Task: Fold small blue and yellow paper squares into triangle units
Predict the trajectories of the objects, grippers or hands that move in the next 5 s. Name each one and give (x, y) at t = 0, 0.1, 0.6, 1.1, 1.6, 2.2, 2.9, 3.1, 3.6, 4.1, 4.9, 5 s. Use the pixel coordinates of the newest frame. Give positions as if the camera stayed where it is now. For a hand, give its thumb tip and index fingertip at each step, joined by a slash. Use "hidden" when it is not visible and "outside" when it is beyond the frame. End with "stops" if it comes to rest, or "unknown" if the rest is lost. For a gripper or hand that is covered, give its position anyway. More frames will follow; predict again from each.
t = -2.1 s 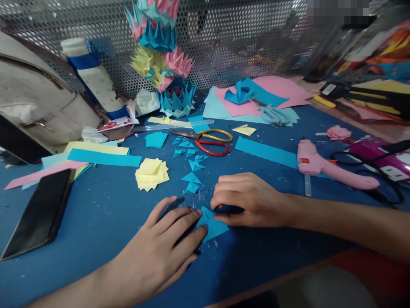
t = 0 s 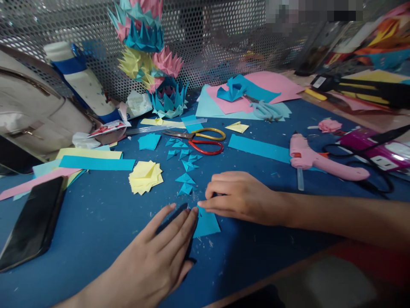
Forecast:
left hand: (196, 259)/(201, 223) (196, 257)/(202, 223) (188, 246)/(202, 222) (187, 246)/(202, 223) (188, 247)/(204, 223) (187, 249)/(204, 223) (181, 250)/(204, 226) (183, 250)/(206, 226) (183, 252)/(205, 227) (183, 253)/(206, 227) (201, 289)/(205, 238) (201, 289)/(205, 239)
right hand: (207, 208)/(204, 207) (207, 208)/(202, 206) (209, 208)/(212, 209) (208, 208)/(214, 209) (207, 210)/(214, 210) (208, 209)/(215, 209) (209, 212)/(204, 207) (206, 207)/(204, 205) (205, 208)/(205, 206) (209, 210)/(200, 207) (206, 226)/(191, 220) (205, 230)/(189, 223)

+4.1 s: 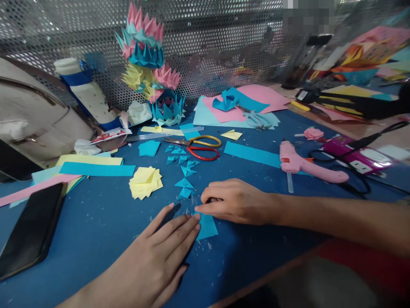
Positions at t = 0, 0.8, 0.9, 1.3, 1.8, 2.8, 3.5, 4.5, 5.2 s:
small blue folded paper square: (204, 225) (202, 221) (203, 222) (205, 223) (205, 222) (203, 224) (202, 224) (201, 223) (205, 216)
left hand: (183, 255)/(204, 228) (201, 289)/(203, 240) (201, 289)/(203, 241) (195, 279)/(202, 247) (190, 273)/(206, 239) (193, 272)/(199, 227) (191, 274)/(201, 228) (190, 273)/(206, 225) (190, 269)/(203, 225)
right hand: (207, 212)/(198, 210) (204, 228)/(189, 222) (203, 231)/(188, 226) (204, 219)/(194, 203) (202, 212)/(206, 209) (209, 212)/(201, 215) (214, 218)/(212, 218) (207, 213)/(208, 215) (202, 208)/(200, 201)

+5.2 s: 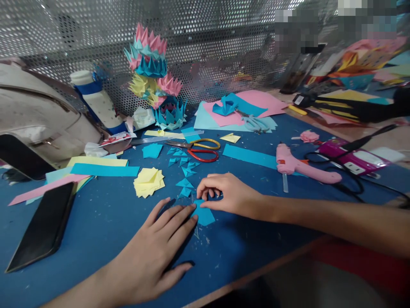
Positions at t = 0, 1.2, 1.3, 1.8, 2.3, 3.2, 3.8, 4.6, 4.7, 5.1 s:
small blue folded paper square: (204, 213) (202, 214) (202, 214) (202, 214) (203, 214) (203, 213) (204, 214) (203, 214) (202, 213) (195, 206)
left hand: (190, 261)/(202, 221) (190, 261)/(201, 215) (191, 260)/(201, 216) (190, 257)/(203, 214) (191, 256)/(205, 212) (189, 255)/(203, 214) (189, 255)/(205, 218) (187, 252)/(204, 220) (186, 251)/(204, 221) (185, 250)/(202, 226)
right hand: (201, 206)/(199, 199) (205, 207)/(204, 210) (205, 208)/(204, 210) (205, 208)/(205, 212) (209, 214)/(202, 213) (215, 217)/(221, 215) (212, 222)/(207, 215) (213, 226)/(209, 212) (212, 226)/(210, 216) (207, 210)/(206, 210)

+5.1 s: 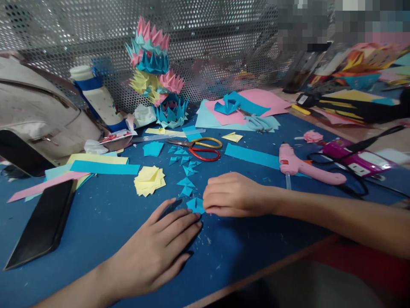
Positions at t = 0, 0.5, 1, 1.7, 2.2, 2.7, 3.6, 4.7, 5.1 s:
small blue folded paper square: (197, 206) (201, 210) (200, 213) (200, 214) (199, 213) (201, 213) (202, 214) (207, 224) (209, 222)
left hand: (186, 250)/(204, 227) (189, 254)/(203, 221) (190, 255)/(202, 220) (192, 255)/(205, 218) (192, 254)/(205, 215) (191, 253)/(206, 217) (192, 253)/(203, 229) (183, 248)/(209, 237) (187, 254)/(210, 243)
right hand: (208, 210)/(207, 210) (204, 204)/(198, 200) (207, 213)/(197, 210) (205, 211)/(198, 211) (206, 211)/(196, 207) (214, 216)/(214, 214) (209, 207)/(202, 202) (214, 229)/(223, 224) (205, 211)/(207, 203)

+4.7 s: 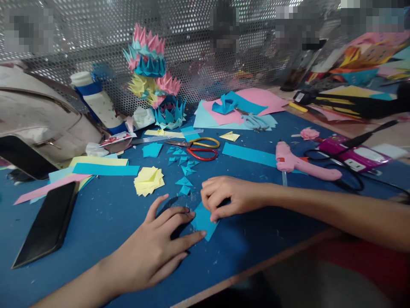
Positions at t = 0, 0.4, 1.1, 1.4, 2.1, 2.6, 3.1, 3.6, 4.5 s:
left hand: (181, 245)/(206, 234) (185, 250)/(207, 239) (190, 250)/(201, 228) (189, 250)/(202, 227) (185, 248)/(202, 226) (184, 248)/(204, 227) stops
right hand: (209, 225)/(219, 221) (202, 209)/(204, 201) (204, 205)/(202, 207) (204, 202)/(201, 208) (207, 207)/(204, 207) (207, 206)/(204, 204) (203, 204)/(208, 204) (206, 210)/(205, 207) (202, 211)/(205, 206)

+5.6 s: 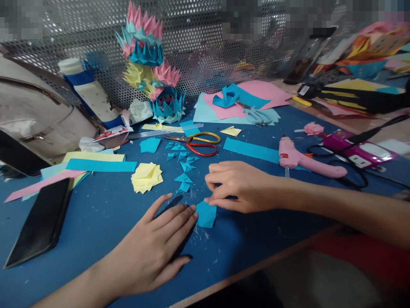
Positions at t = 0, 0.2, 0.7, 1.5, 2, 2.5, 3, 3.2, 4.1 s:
left hand: (189, 251)/(201, 217) (194, 256)/(205, 214) (214, 273)/(218, 219) (215, 269)/(219, 219) (212, 265)/(218, 218) (209, 260)/(218, 219) stops
right hand: (209, 203)/(220, 204) (211, 213)/(210, 204) (213, 209)/(215, 209) (207, 210)/(209, 206) (205, 204)/(209, 201) (211, 203)/(211, 203) (206, 206)/(209, 204) (206, 208)/(208, 204) (224, 209)/(216, 210)

